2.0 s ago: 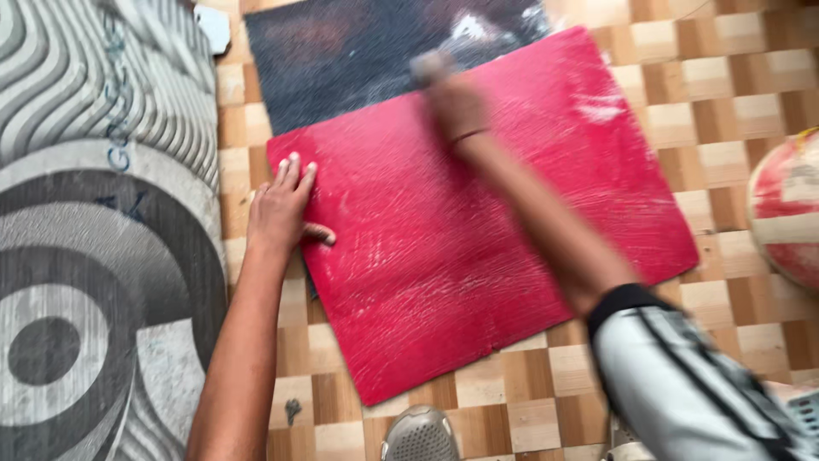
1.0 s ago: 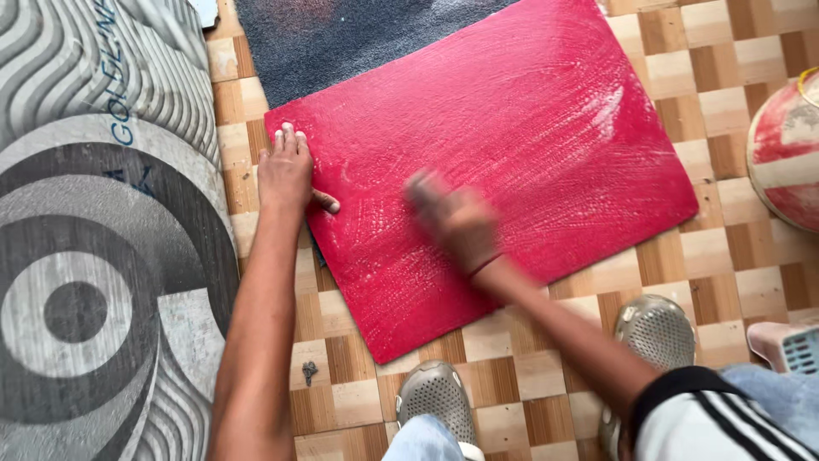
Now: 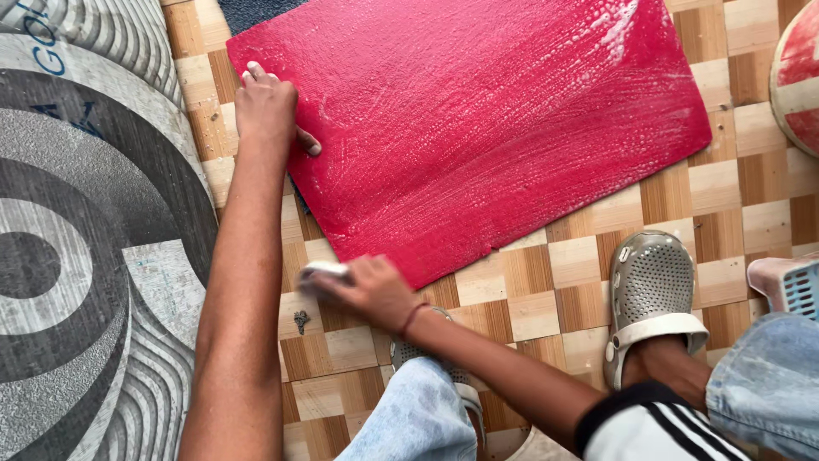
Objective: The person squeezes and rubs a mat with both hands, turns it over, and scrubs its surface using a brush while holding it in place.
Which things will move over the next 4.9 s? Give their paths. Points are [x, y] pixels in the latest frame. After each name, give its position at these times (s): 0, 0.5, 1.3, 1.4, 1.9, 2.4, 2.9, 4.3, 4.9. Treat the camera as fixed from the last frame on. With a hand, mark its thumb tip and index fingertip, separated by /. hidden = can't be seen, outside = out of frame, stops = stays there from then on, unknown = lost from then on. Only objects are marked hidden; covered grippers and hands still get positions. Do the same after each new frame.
grey scrub brush: [333, 280] [537, 150] [322, 66] [343, 102] [385, 177] [314, 4] [319, 220] [343, 136] [423, 232]
left hand: [306, 152]/[267, 94] [300, 136]/[271, 95] [249, 77]/[263, 90] [252, 81]/[265, 93] [301, 131]/[308, 138] [238, 65]/[249, 69] [195, 118]/[188, 97] [266, 133]/[271, 111] [291, 151]/[292, 117]
right hand: [334, 286]/[306, 272] [531, 165]/[555, 126] [325, 90]/[322, 35] [343, 122]/[344, 70] [388, 191]/[386, 147] [316, 28]/outside [334, 200]/[297, 203] [355, 154]/[332, 118] [440, 231]/[413, 221]

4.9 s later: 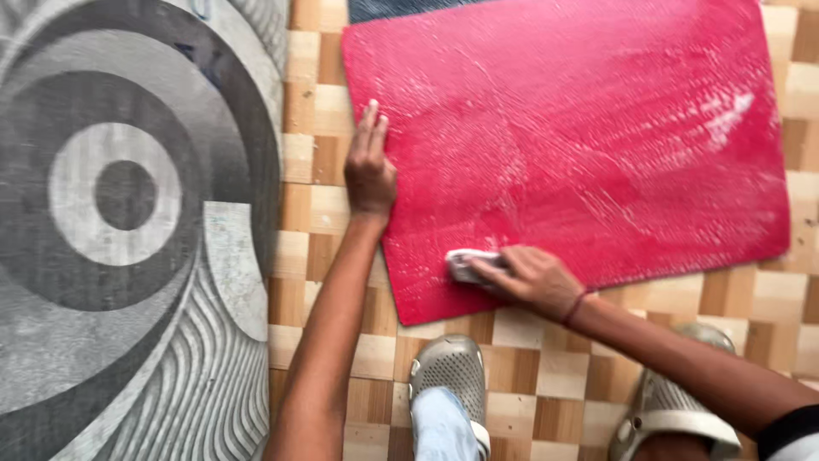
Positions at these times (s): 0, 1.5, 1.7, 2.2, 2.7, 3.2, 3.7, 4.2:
grey scrub brush: [476, 266] [493, 247] [710, 155] [437, 147] outside [410, 30] outside [435, 253]
left hand: [369, 149]/[383, 117] [396, 143]/[406, 117] [397, 143]/[408, 115] [390, 141]/[394, 116] [377, 140]/[373, 112] [371, 145]/[368, 113] stops
right hand: [491, 270]/[472, 253] [489, 251]/[490, 224] [691, 151]/[735, 142] [438, 157]/[423, 132] outside [395, 38]/[417, 14] outside [443, 258]/[433, 237]

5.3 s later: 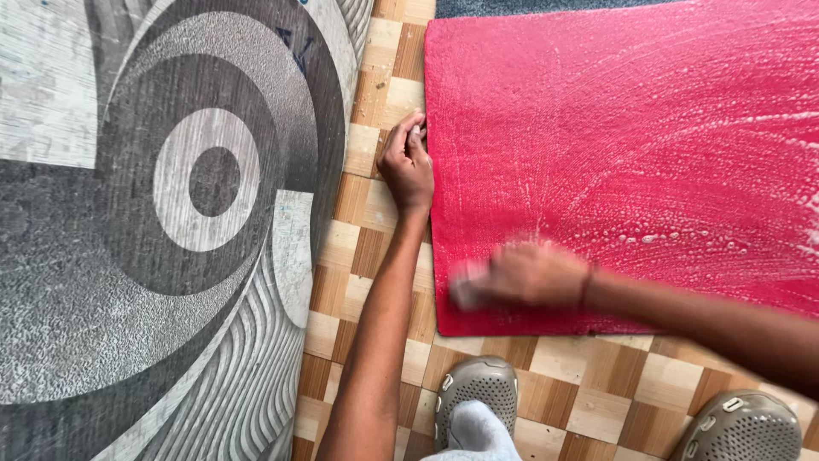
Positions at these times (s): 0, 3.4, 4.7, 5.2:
grey scrub brush: [480, 287] [651, 22] [765, 91] outside
left hand: [412, 129]/[419, 113] [473, 141]/[473, 123] stops
right hand: [497, 272]/[473, 261] [642, 17]/[659, 16] [757, 80]/[786, 100] outside

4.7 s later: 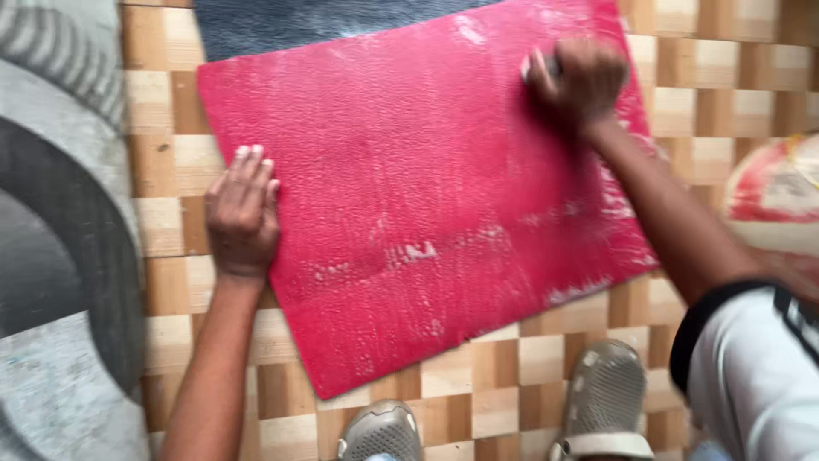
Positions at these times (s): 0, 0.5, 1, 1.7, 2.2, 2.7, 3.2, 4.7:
grey scrub brush: [548, 69] [633, 183] [568, 217] [468, 268] [523, 262] [382, 357] [625, 186] [362, 155]
left hand: [271, 180]/[268, 161] [278, 176]/[277, 160] [279, 182]/[281, 163] [274, 190]/[279, 155] [259, 190]/[268, 155] [253, 186]/[267, 152] [254, 184]/[269, 151] [238, 187]/[257, 157]
right hand: [538, 60]/[566, 75] [630, 156]/[652, 181] unknown

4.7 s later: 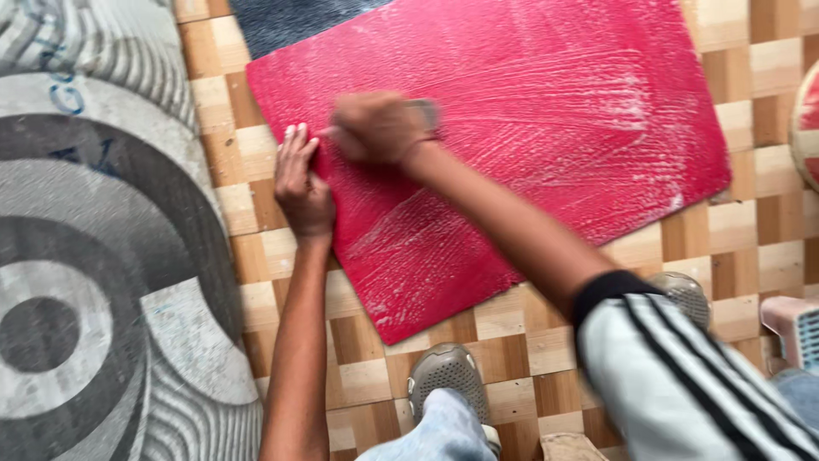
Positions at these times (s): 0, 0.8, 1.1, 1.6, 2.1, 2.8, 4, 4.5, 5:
grey scrub brush: [399, 120] [614, 63] [386, 252] [731, 177] [433, 293] [489, 292] [326, 56] outside outside
left hand: [300, 164]/[311, 136] [298, 161]/[307, 139] [296, 159]/[302, 131] [302, 157]/[306, 133] [302, 157]/[308, 133] [303, 153]/[309, 129] [306, 158]/[307, 145] [296, 157]/[302, 148] [297, 158]/[303, 150]
right hand: [325, 120]/[353, 114] [555, 55]/[571, 73] [348, 276]/[371, 269] [651, 153]/[655, 178] [391, 317]/[413, 319] [441, 286]/[458, 297] [287, 94]/[302, 86] outside outside/[366, 9]

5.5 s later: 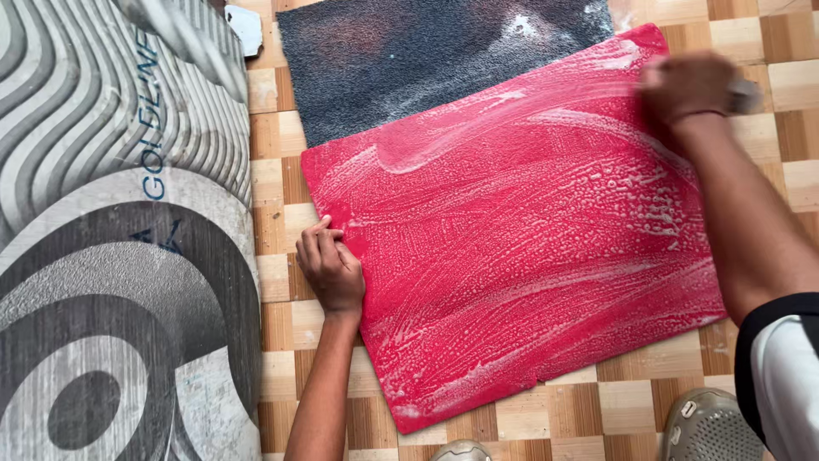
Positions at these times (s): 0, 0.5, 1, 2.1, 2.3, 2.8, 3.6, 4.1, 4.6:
grey scrub brush: [710, 92] [448, 258] [759, 281] [742, 333] [517, 403] [734, 297] [549, 338] [743, 190] [651, 50]
left hand: [333, 242]/[339, 236] [343, 239]/[350, 233] [342, 249]/[350, 246] [344, 251]/[352, 249] [345, 248]/[353, 247] [345, 252]/[352, 249] [339, 250]/[347, 248] [348, 243]/[354, 239] [356, 243]/[362, 240]
right hand: [650, 70]/[655, 92] [413, 289]/[426, 287] [707, 248]/[706, 269] [718, 298]/[715, 311] [466, 408]/[474, 423] [693, 270]/[698, 285] [489, 351]/[501, 356] [708, 145]/[709, 162] [612, 26]/[616, 39]

